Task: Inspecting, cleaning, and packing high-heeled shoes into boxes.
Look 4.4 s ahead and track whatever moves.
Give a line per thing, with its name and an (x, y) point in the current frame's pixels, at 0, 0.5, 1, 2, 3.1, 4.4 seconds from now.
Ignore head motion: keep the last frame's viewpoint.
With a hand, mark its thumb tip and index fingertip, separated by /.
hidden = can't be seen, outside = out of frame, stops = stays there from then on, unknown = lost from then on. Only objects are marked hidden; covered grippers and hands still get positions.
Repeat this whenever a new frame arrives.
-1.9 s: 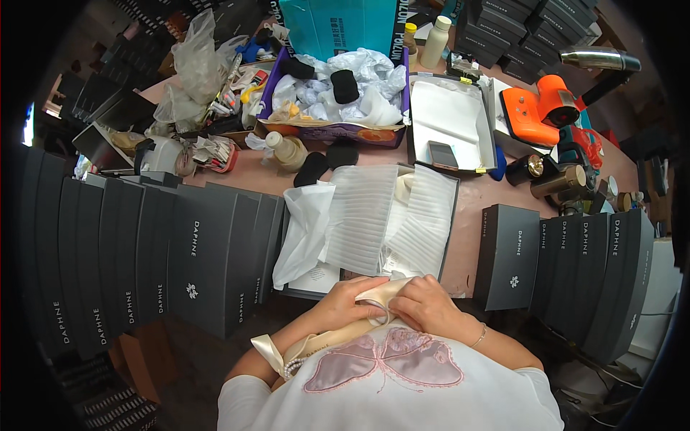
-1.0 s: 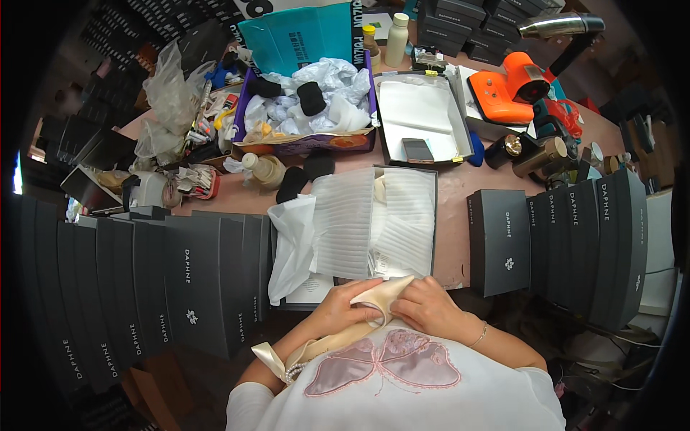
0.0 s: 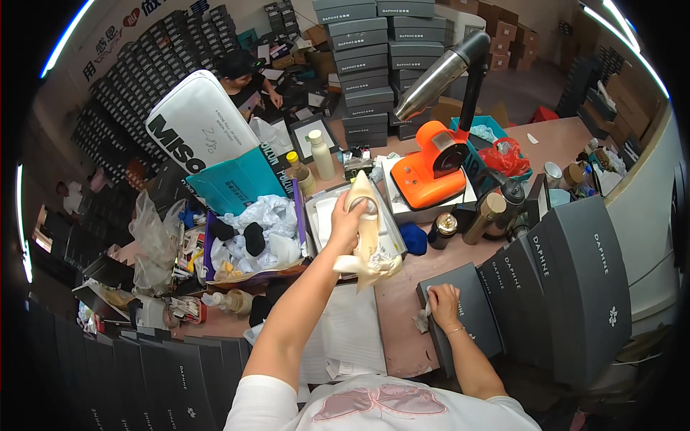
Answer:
cream satin high-heeled shoe: (368, 232) (388, 194) (393, 187) (390, 192) (385, 196) (387, 199)
left hand: (366, 203)/(355, 191) (384, 162)/(367, 150) (384, 152)/(365, 141) (380, 161)/(360, 156) (381, 163)/(356, 154) (380, 165)/(351, 155)

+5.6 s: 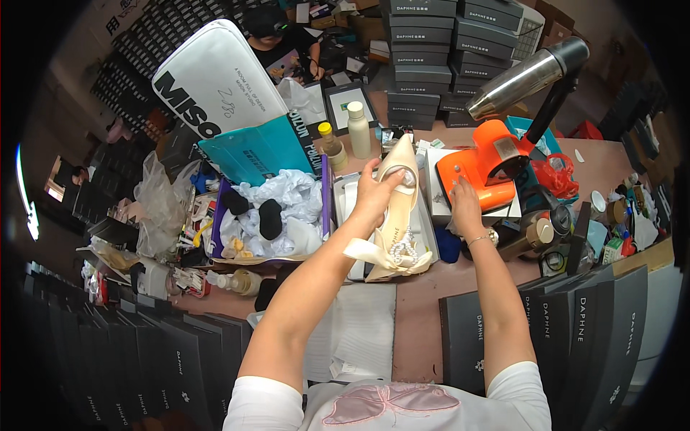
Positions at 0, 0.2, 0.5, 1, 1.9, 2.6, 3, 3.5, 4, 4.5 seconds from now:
cream satin high-heeled shoe: (398, 213) (399, 224) (384, 248) (350, 322) (287, 422) (308, 424) (307, 426) (308, 423) (302, 427) (308, 423)
small white wiping cloth: (453, 224) (452, 225) (453, 223) (450, 221) hidden (337, 401) hidden hidden hidden hidden
left hand: (404, 172)/(382, 161) (405, 188)/(387, 177) (392, 211)/(377, 199) (369, 289)/(363, 257) (316, 409)/(320, 381) (333, 410)/(335, 382) stops
right hand: (453, 195)/(455, 190) (454, 196)/(454, 191) (457, 186)/(459, 184) (454, 218)/(455, 217) (316, 409)/(311, 401) (342, 405)/(337, 401) (339, 410)/(334, 404) (342, 414)/(338, 409) (341, 411)/(334, 407) (353, 418)/(348, 414)

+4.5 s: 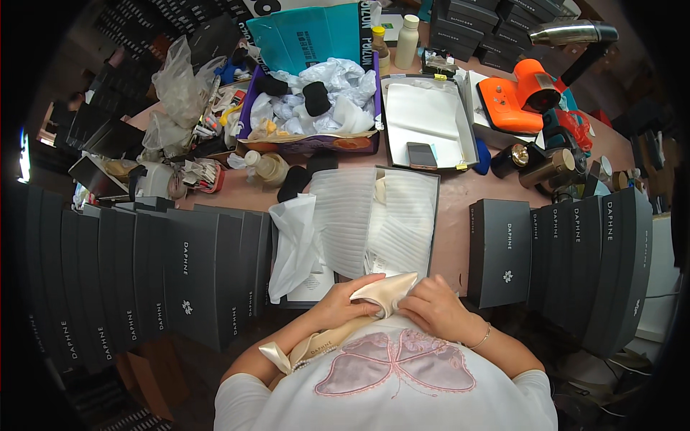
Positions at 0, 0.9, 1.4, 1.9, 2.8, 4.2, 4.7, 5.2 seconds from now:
cream satin high-heeled shoe: (347, 325) (363, 272) (459, 108) (487, 98) (486, 95) (494, 93) stops
small white wiping cloth: hidden (468, 245) (474, 228) stops
left hand: (378, 310)/(383, 277) (376, 242)/(383, 242) (461, 79)/(452, 74) (494, 63)/(477, 55) (493, 61)/(476, 54) (499, 61)/(493, 58) stops
right hand: (404, 314)/(400, 308) (483, 232)/(484, 230) (477, 225)/(479, 224) stops

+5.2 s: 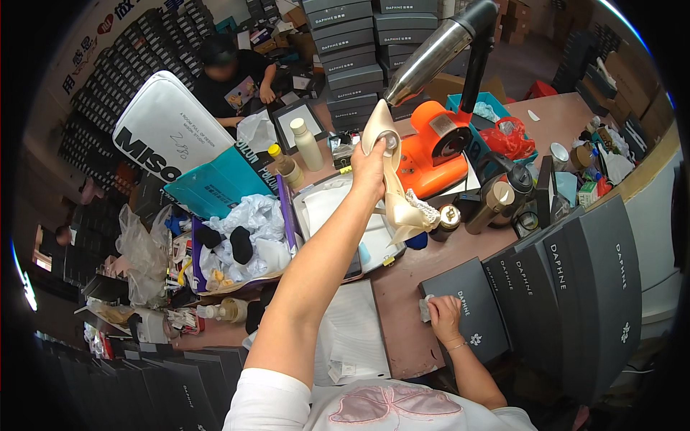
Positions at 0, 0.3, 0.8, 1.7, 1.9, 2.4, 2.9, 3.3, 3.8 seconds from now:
cream satin high-heeled shoe: (390, 176) (385, 184) (319, 310) (317, 386) (315, 378) (319, 366) (333, 374) (374, 387) (361, 386)
small white wiping cloth: (424, 309) (424, 309) (412, 309) (224, 291) stops
left hand: (383, 137)/(378, 134) (380, 151)/(381, 148) (315, 280)/(318, 260) (301, 378)/(312, 366) (298, 362)/(316, 348) (293, 354)/(313, 342) (305, 369)/(306, 353) (348, 379)/(340, 357) (341, 379)/(323, 351)

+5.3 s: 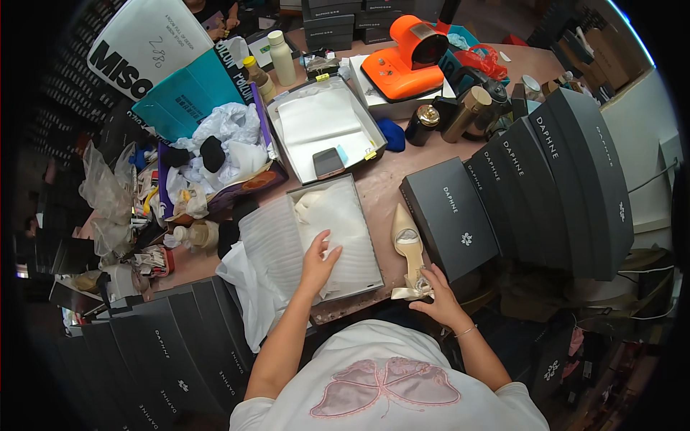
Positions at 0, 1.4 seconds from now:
cream satin high-heeled shoe: (410, 251) (287, 306)
white ribbed foam wrapping sheet: (341, 235) (377, 218)
left hand: (343, 250)/(328, 229) (286, 314)/(290, 306)
right hand: (412, 306)/(421, 273) (282, 292)/(272, 268)

